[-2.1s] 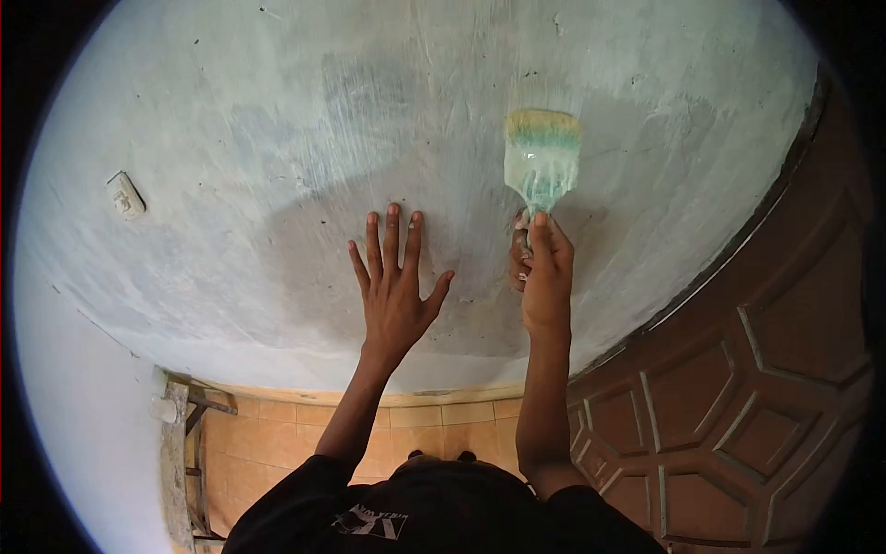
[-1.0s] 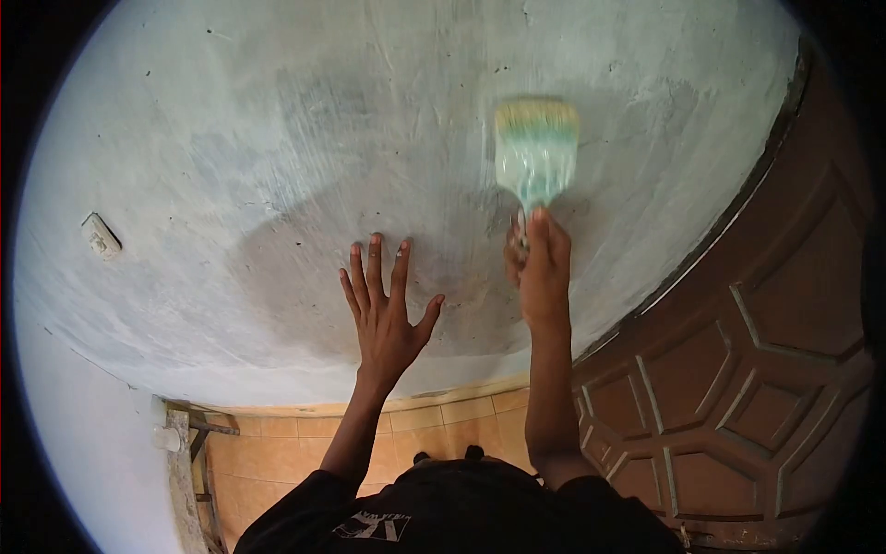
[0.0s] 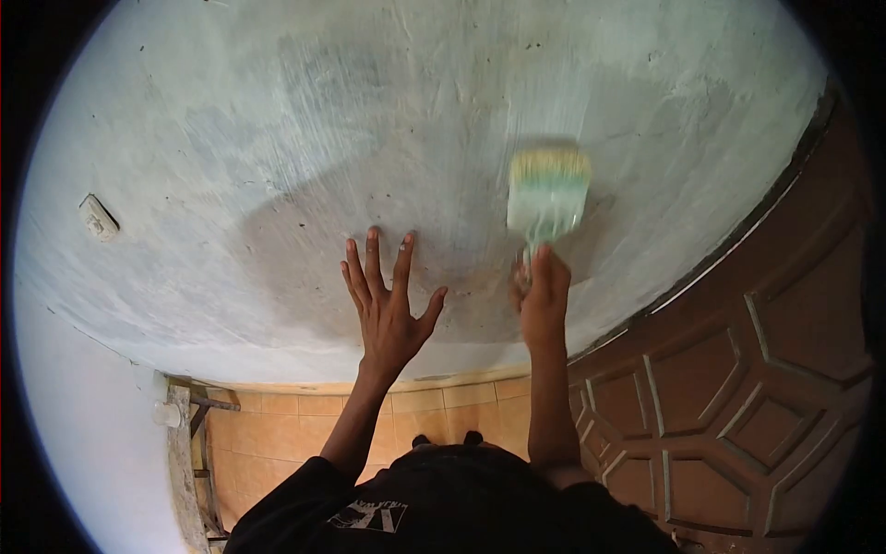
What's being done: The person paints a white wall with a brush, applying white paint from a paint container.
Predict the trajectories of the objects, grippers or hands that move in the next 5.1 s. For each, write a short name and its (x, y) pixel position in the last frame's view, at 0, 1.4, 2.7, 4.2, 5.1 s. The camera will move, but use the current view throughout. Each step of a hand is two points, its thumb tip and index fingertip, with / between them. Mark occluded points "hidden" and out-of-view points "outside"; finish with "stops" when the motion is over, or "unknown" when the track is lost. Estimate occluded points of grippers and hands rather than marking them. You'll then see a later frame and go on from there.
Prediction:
wide green paintbrush: (545, 206) (513, 275) (510, 292) (506, 307) (499, 311)
left hand: (439, 290)/(411, 239) (438, 340)/(409, 295) (445, 350)/(429, 308) (431, 365)/(419, 323) (457, 364)/(444, 337)
right hand: (542, 243)/(522, 272) (512, 298)/(505, 321) (511, 312)/(503, 339) (508, 323)/(498, 346) (500, 325)/(495, 346)

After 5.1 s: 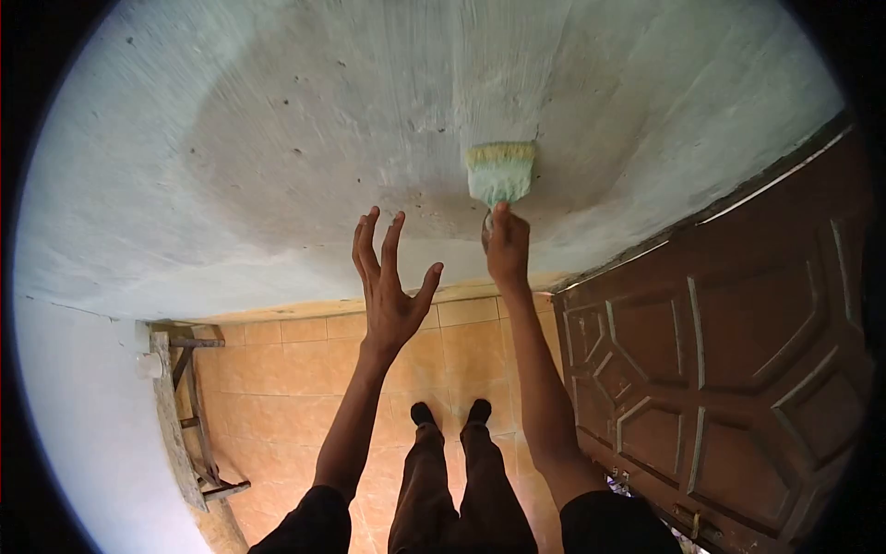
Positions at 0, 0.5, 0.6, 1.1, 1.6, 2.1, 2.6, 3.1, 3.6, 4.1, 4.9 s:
wide green paintbrush: (500, 180) (490, 189) (482, 211) (486, 207) (498, 265) (496, 214) (478, 229) (480, 233) (476, 240) (465, 243) (468, 244)
left hand: (430, 265)/(403, 216) (431, 272)/(400, 234) (432, 276)/(401, 237) (431, 278)/(404, 240) (432, 300)/(404, 263) (431, 287)/(407, 250) (439, 294)/(414, 259) (439, 303)/(416, 271) stops
right hand: (501, 202)/(494, 238) (487, 205)/(480, 238) (482, 229)/(477, 258) (485, 223)/(481, 251) (498, 286)/(488, 291) (488, 241)/(485, 248) (475, 244)/(469, 264) (479, 249)/(474, 270) (474, 255)/(470, 275) (463, 258)/(460, 278) (467, 263)/(464, 282)

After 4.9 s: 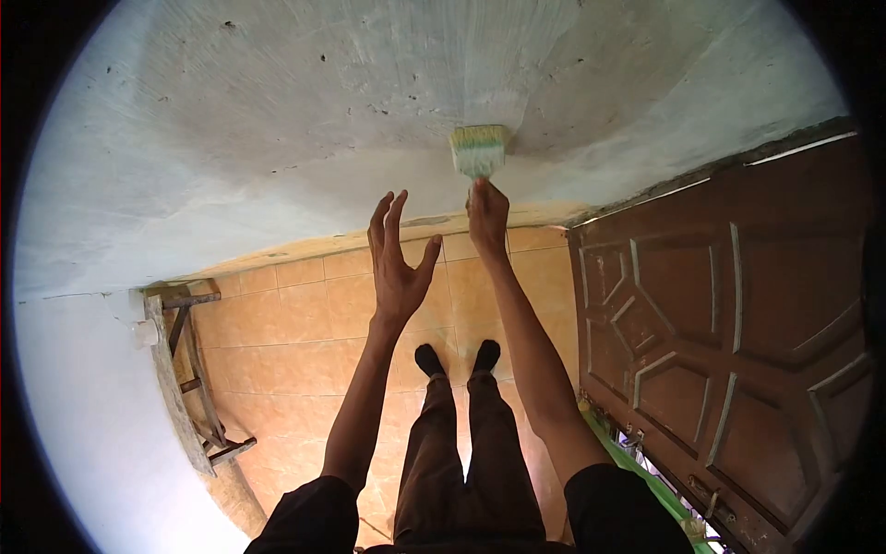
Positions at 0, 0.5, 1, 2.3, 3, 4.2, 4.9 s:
wide green paintbrush: (479, 158) (494, 158) (489, 168) (508, 186) (502, 178) (472, 172) (507, 131)
right hand: (478, 180)/(475, 205) (492, 178)/(487, 201) (489, 185)/(480, 207) (507, 205)/(501, 225) (501, 198)/(495, 222) (472, 193)/(467, 216) (503, 158)/(495, 186)

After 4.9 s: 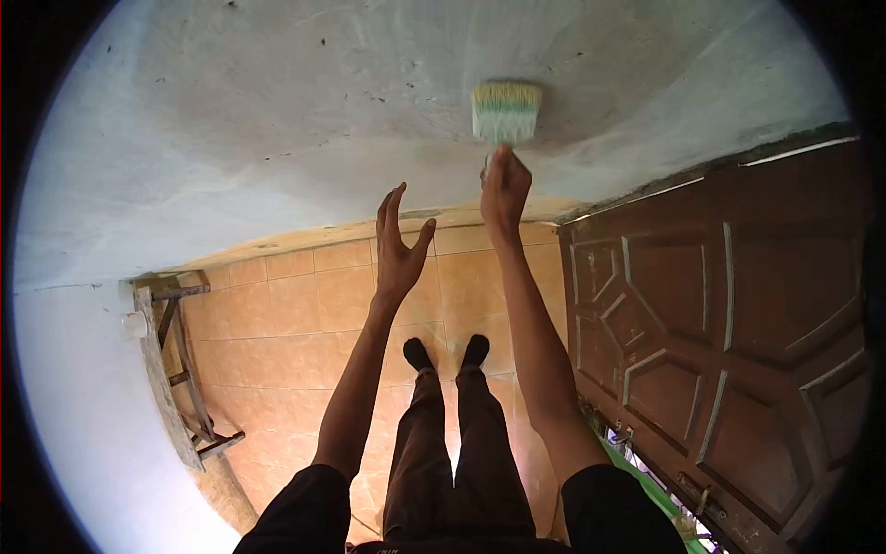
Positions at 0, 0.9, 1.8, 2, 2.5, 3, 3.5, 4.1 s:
wide green paintbrush: (504, 123) (528, 117) (520, 83) (537, 110) (526, 104) (526, 72) (514, 129) (487, 156)
left hand: (432, 222)/(406, 186) (450, 202)/(415, 148) (454, 189)/(404, 123) (435, 189)/(389, 131) (444, 195)/(403, 138) (423, 188)/(381, 126) (408, 199)/(364, 136) (426, 216)/(396, 171)
right hand: (499, 150)/(490, 178) (527, 158)/(511, 199) (519, 115)/(510, 154) (541, 149)/(523, 190) (527, 135)/(512, 175) (522, 107)/(504, 154) (517, 162)/(505, 193) (487, 181)/(479, 207)

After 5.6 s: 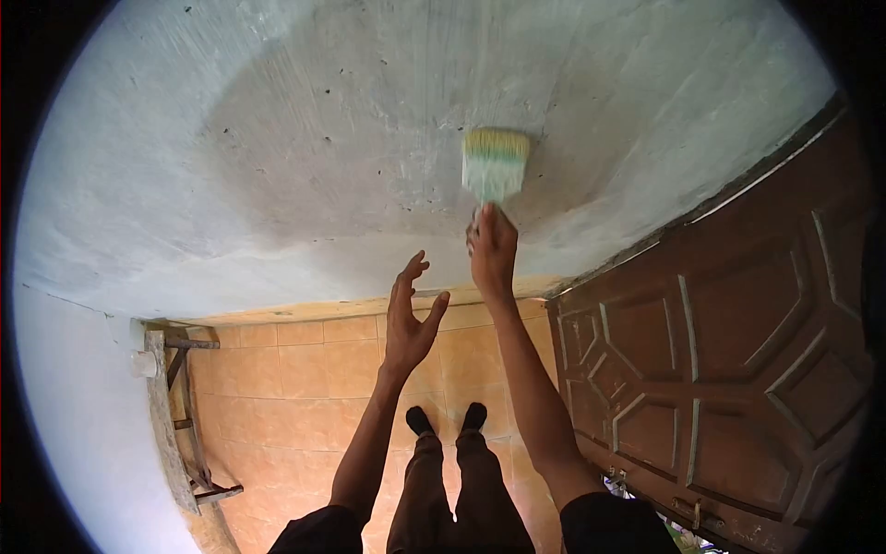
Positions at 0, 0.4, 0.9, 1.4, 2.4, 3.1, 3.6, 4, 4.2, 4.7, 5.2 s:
wide green paintbrush: (493, 175) (514, 172) (555, 84) (545, 3) (524, 7) outside (501, 130) (463, 240) (466, 214) (471, 228) (492, 244)
left hand: (446, 295)/(421, 257) (451, 294)/(428, 248) (444, 263)/(413, 199) (467, 240)/(420, 135) (413, 236)/(380, 174) (423, 245)/(395, 191) (417, 265)/(397, 229) (413, 277)/(399, 248) (419, 280)/(405, 254) (430, 290)/(414, 261) (449, 299)/(430, 266)
right hand: (489, 204)/(478, 234) (511, 207)/(500, 242) (564, 134)/(527, 192) (551, 48)/(530, 104) (523, 52)/(505, 116) (516, 9)/(499, 76) (496, 161)/(479, 202) (462, 255)/(459, 278) (462, 233)/(456, 258) (470, 245)/(465, 269) (492, 258)/(487, 280)

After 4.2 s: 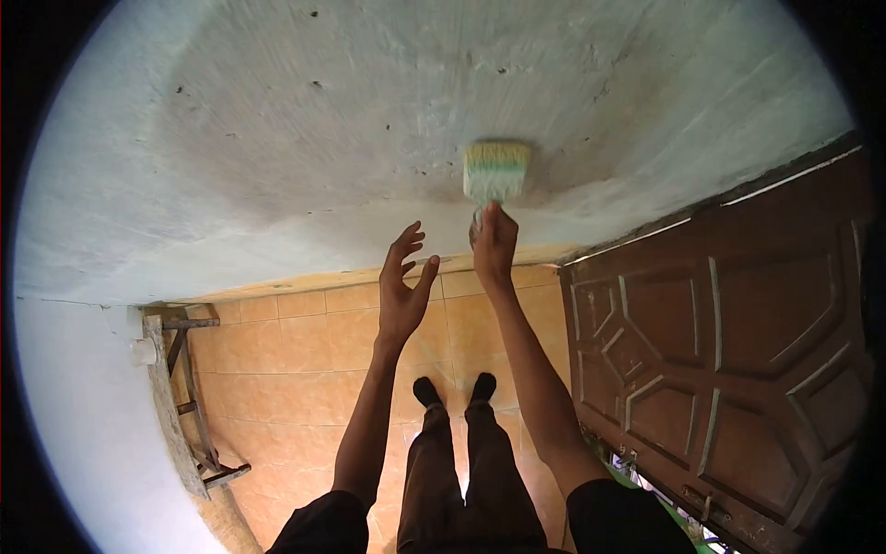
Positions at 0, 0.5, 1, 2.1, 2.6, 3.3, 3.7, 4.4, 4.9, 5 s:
wide green paintbrush: (494, 180) (496, 195) (516, 213) hidden hidden hidden hidden hidden hidden hidden
left hand: (437, 260)/(420, 227) (449, 270)/(430, 235) (472, 282)/(450, 241) unknown
right hand: (489, 202)/(480, 232) (495, 216)/(487, 242) (517, 229)/(509, 254) unknown

